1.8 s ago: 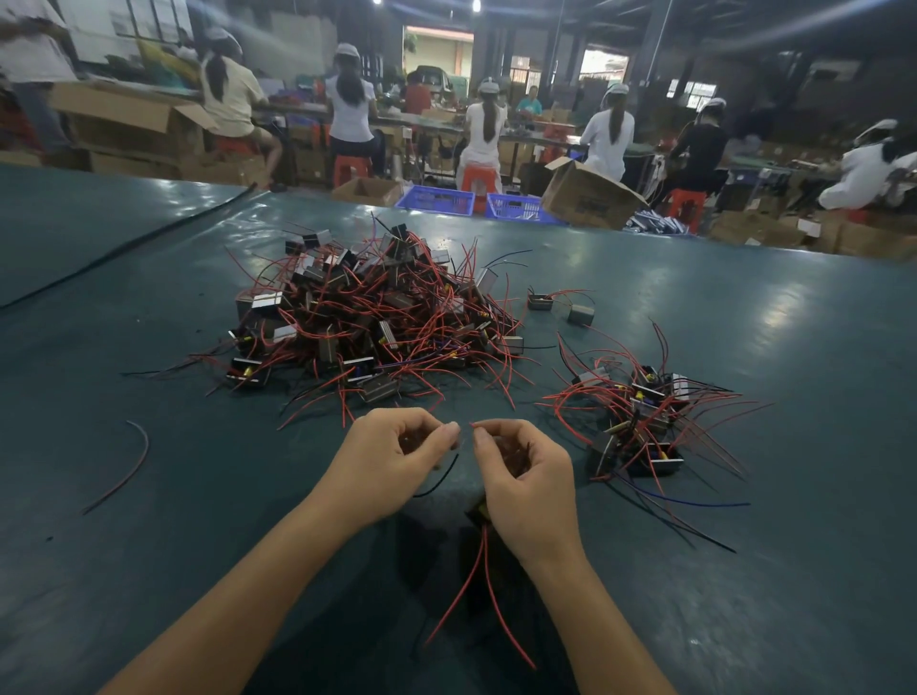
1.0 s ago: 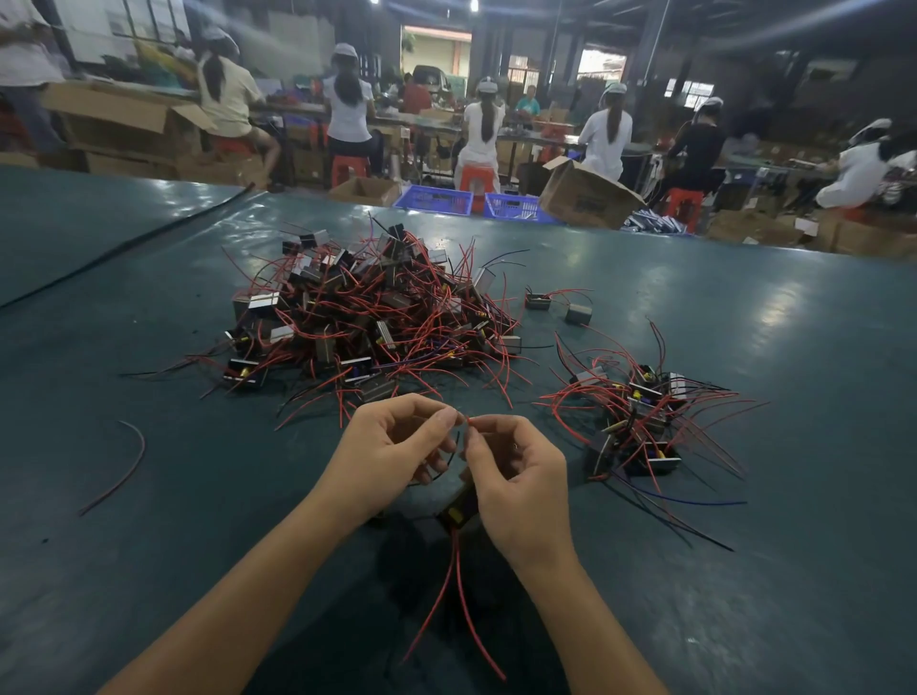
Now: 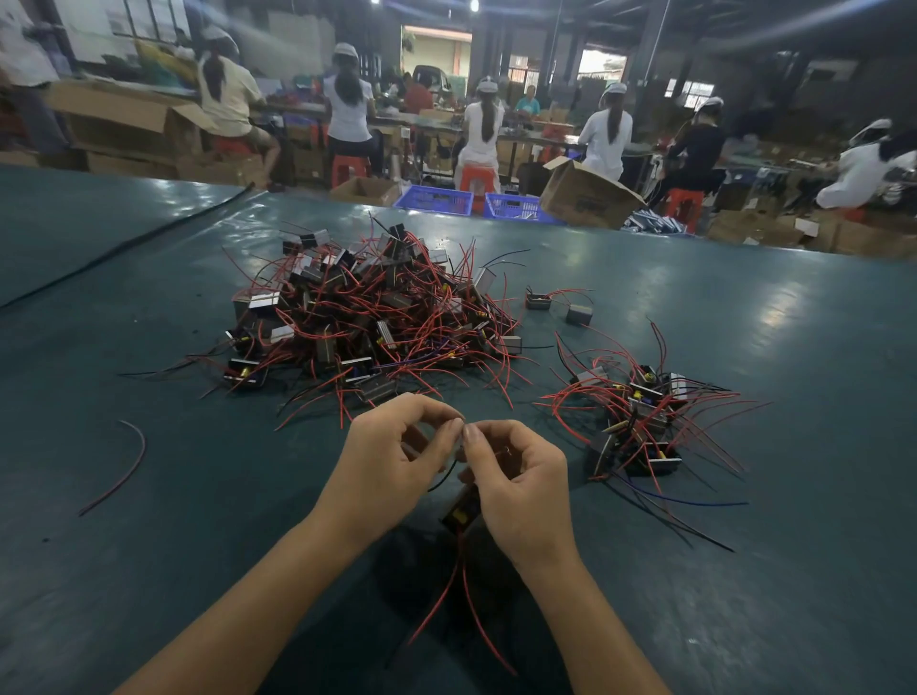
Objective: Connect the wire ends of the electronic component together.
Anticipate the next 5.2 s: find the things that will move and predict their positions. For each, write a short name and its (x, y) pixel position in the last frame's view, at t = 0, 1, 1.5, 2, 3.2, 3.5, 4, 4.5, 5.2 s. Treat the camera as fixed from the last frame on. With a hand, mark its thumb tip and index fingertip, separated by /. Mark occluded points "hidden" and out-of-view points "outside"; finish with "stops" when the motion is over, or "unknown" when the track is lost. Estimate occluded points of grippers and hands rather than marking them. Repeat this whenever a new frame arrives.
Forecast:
black component with yellow part and red and black wires: (461, 512) (455, 502) (460, 503) (455, 509) (431, 515) (444, 524) (435, 524) (427, 532) (420, 519)
left hand: (459, 424)/(467, 420) (465, 438)/(476, 416) (460, 441)/(481, 424) (472, 437)/(479, 432) (468, 430)/(474, 445) (468, 441)/(466, 445) (474, 446)/(469, 456) (462, 438)/(468, 467) (473, 448)/(471, 455)
right hand: (466, 428)/(459, 436) (477, 415)/(467, 428) (475, 417)/(469, 430) (478, 416)/(470, 428) (483, 413)/(471, 435) (476, 415)/(484, 467) (473, 428)/(472, 465) (468, 428)/(467, 444) (478, 413)/(477, 483)

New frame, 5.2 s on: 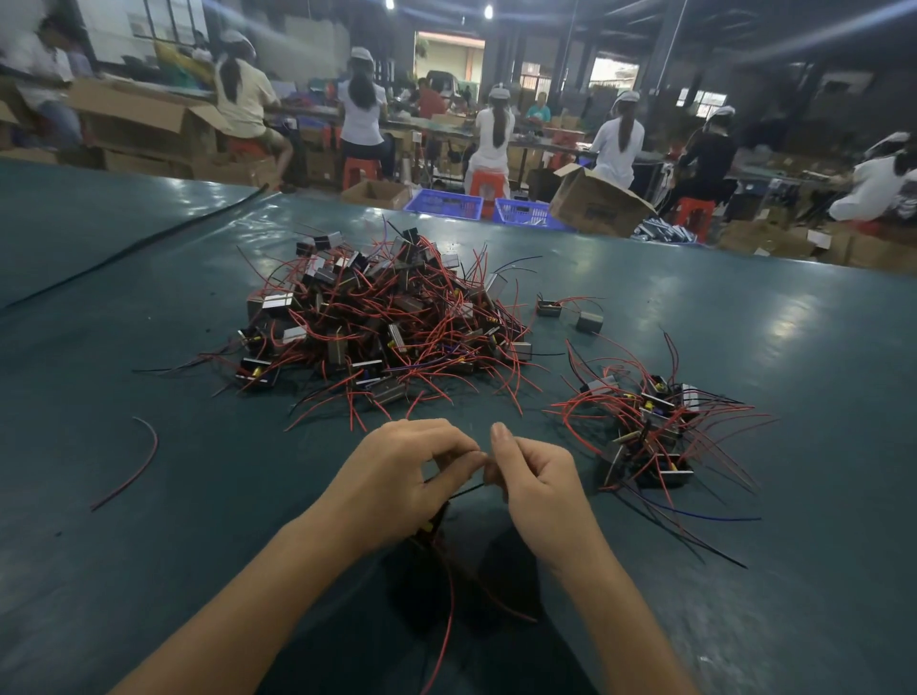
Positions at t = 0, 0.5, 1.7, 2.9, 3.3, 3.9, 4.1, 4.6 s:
black component with yellow part and red and black wires: (431, 526) (415, 527) (431, 523) (421, 534) (413, 530) (413, 525) (410, 526) (408, 535)
left hand: (486, 456)/(483, 463) (472, 447)/(471, 474) (475, 444)/(472, 452) (474, 447)/(473, 474) (471, 445)/(471, 476) stops
right hand: (491, 420)/(488, 492) (476, 446)/(477, 464) (480, 433)/(474, 466) (478, 438)/(477, 478) (472, 454)/(473, 471) (480, 439)/(477, 472) (475, 447)/(477, 474) (478, 438)/(478, 504)

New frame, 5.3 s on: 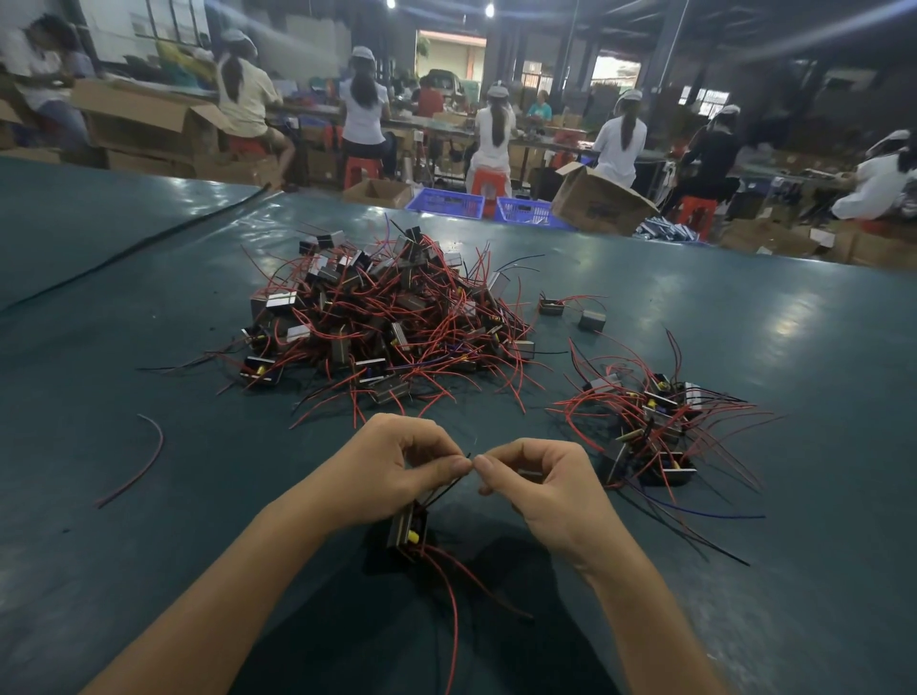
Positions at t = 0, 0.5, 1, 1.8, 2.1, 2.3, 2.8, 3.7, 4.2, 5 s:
black component with yellow part and red and black wires: (408, 529) (408, 528) (408, 525) (409, 524) (411, 525) (409, 525) (408, 526) (416, 522) (426, 514) (411, 516)
left hand: (472, 462)/(466, 472) (470, 462)/(466, 468) (468, 460)/(465, 465) (469, 458)/(465, 462) (472, 462)/(468, 465) (474, 464)/(469, 467) (468, 463)/(465, 466) (474, 453)/(457, 465) (466, 454)/(450, 450) (465, 448)/(477, 448)
right hand: (472, 457)/(471, 474) (478, 446)/(477, 487) (471, 459)/(476, 473) (473, 457)/(475, 472) (473, 458)/(475, 475) (482, 448)/(477, 479) (476, 457)/(476, 467) (470, 442)/(466, 472) (483, 441)/(474, 466) (475, 443)/(474, 457)

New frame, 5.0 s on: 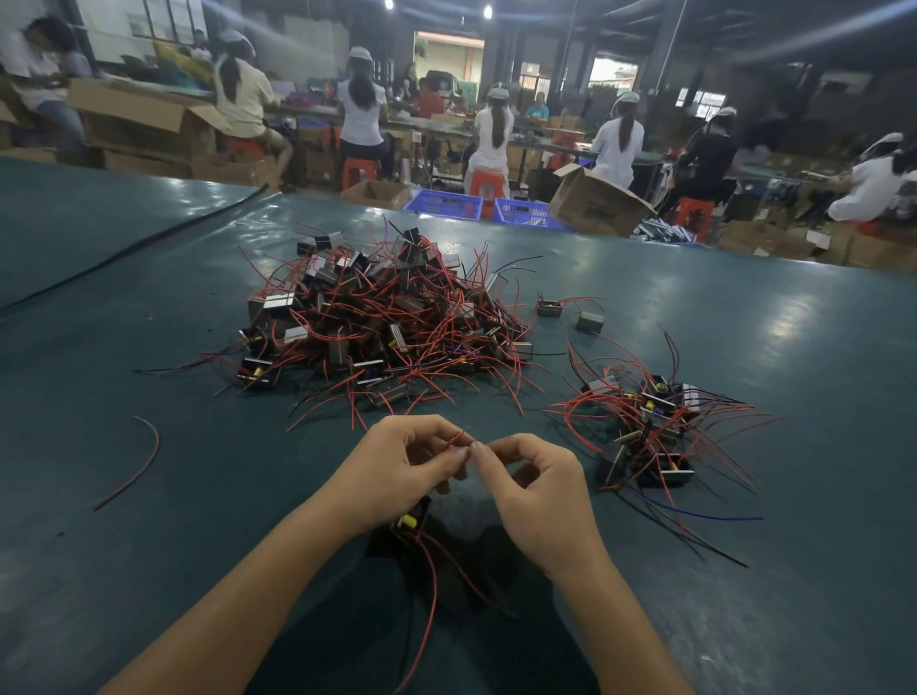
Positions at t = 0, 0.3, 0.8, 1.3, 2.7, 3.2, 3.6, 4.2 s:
black component with yellow part and red and black wires: (410, 519) (412, 512) (402, 514) (397, 525) (424, 476) (419, 466) (419, 468) (407, 457)
left hand: (463, 451)/(476, 451) (466, 450)/(481, 445) (462, 453)/(482, 425) (461, 460)/(463, 468) (474, 472)/(476, 475) (471, 458)/(471, 459) (467, 459)/(465, 457) (457, 446)/(463, 450)
right hand: (473, 445)/(473, 460) (470, 448)/(467, 459) (469, 447)/(465, 436) (470, 453)/(477, 469) (477, 451)/(491, 493) (472, 443)/(472, 470) (472, 454)/(470, 479) (463, 464)/(465, 459)

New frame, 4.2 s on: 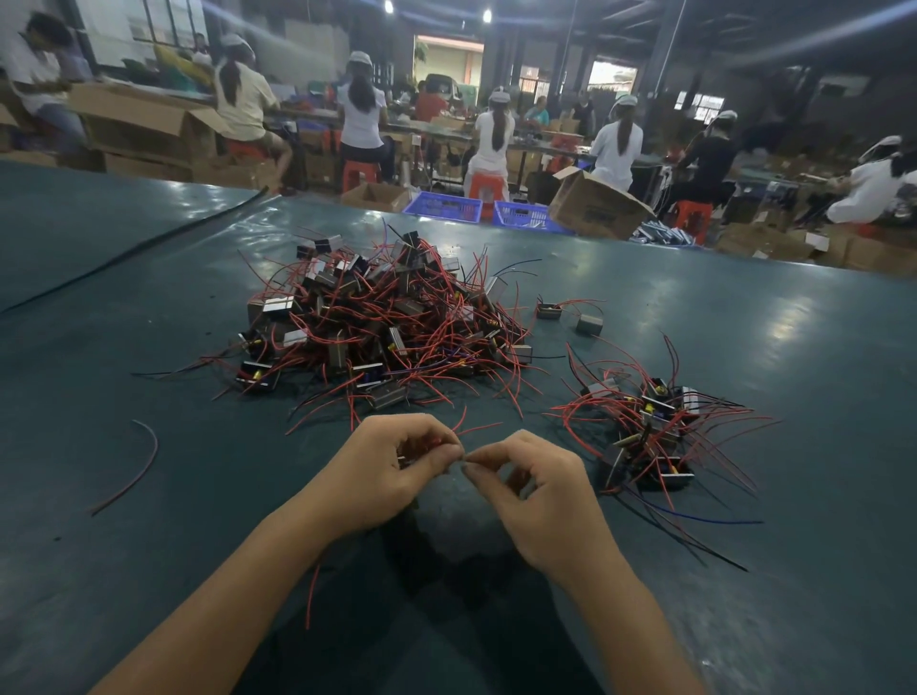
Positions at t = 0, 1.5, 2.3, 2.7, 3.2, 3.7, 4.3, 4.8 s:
black component with yellow part and red and black wires: (405, 461) (411, 475) (461, 495) (453, 490) (440, 504) (427, 506) (413, 510) (398, 523)
left hand: (456, 450)/(462, 454) (464, 450)/(462, 450) (462, 464)/(466, 458) (489, 478)/(485, 445) (461, 452)/(466, 458) (468, 449)/(466, 449) (467, 451)/(470, 465) (470, 466)/(471, 474)
right hand: (462, 468)/(464, 463) (467, 448)/(468, 466) (513, 416)/(499, 445) (490, 431)/(485, 437) (487, 433)/(485, 427) (486, 437)/(485, 450) (477, 444)/(477, 457) (477, 456)/(474, 493)

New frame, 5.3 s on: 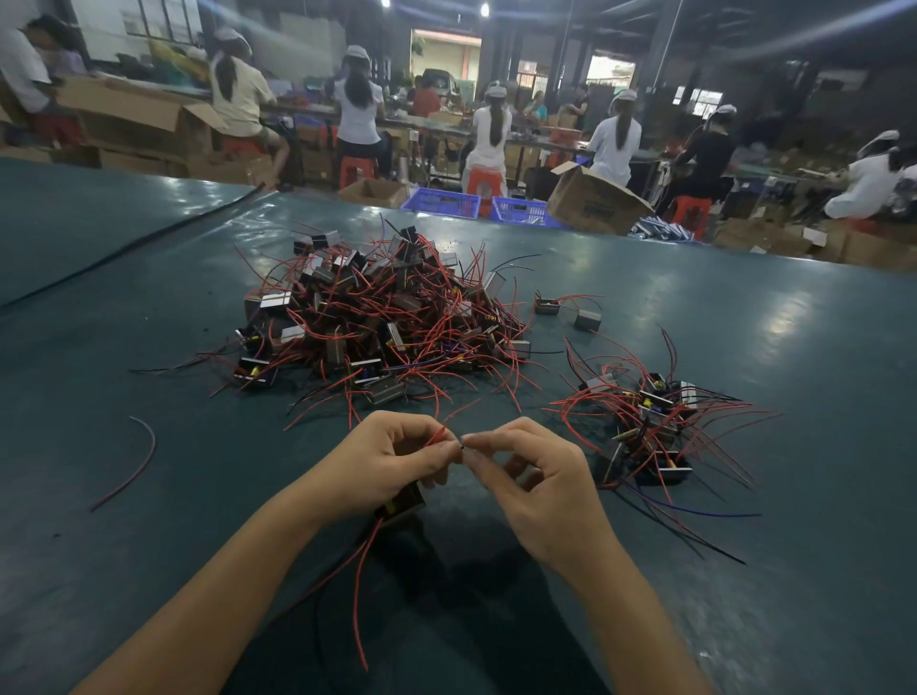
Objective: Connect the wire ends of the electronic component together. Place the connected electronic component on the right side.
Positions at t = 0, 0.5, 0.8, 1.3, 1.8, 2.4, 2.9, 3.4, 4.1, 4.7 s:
black component with yellow part and red and black wires: (401, 502) (418, 498) (519, 454) hidden hidden (672, 433) stops
black box component with red wires: (385, 393) (385, 393) (385, 393) (386, 391) (384, 388) (407, 410) (423, 420) (427, 421) (425, 419) (320, 425)
left hand: (458, 445)/(463, 462) (467, 450)/(470, 451) (414, 399)/(421, 403) (389, 402)/(387, 367) (383, 403)/(380, 369) (412, 424)/(412, 385) (429, 436)/(422, 409) (428, 440)/(431, 408) (390, 393)/(397, 394) (321, 371)/(330, 378)
right hand: (463, 455)/(457, 445) (478, 436)/(481, 446) (560, 388)/(557, 395) (662, 297)/(700, 283) (636, 354)/(685, 321) (504, 380)/(472, 377) (475, 396)/(470, 400) (439, 411)/(427, 416) (431, 412)/(435, 414) (472, 390)/(477, 384)

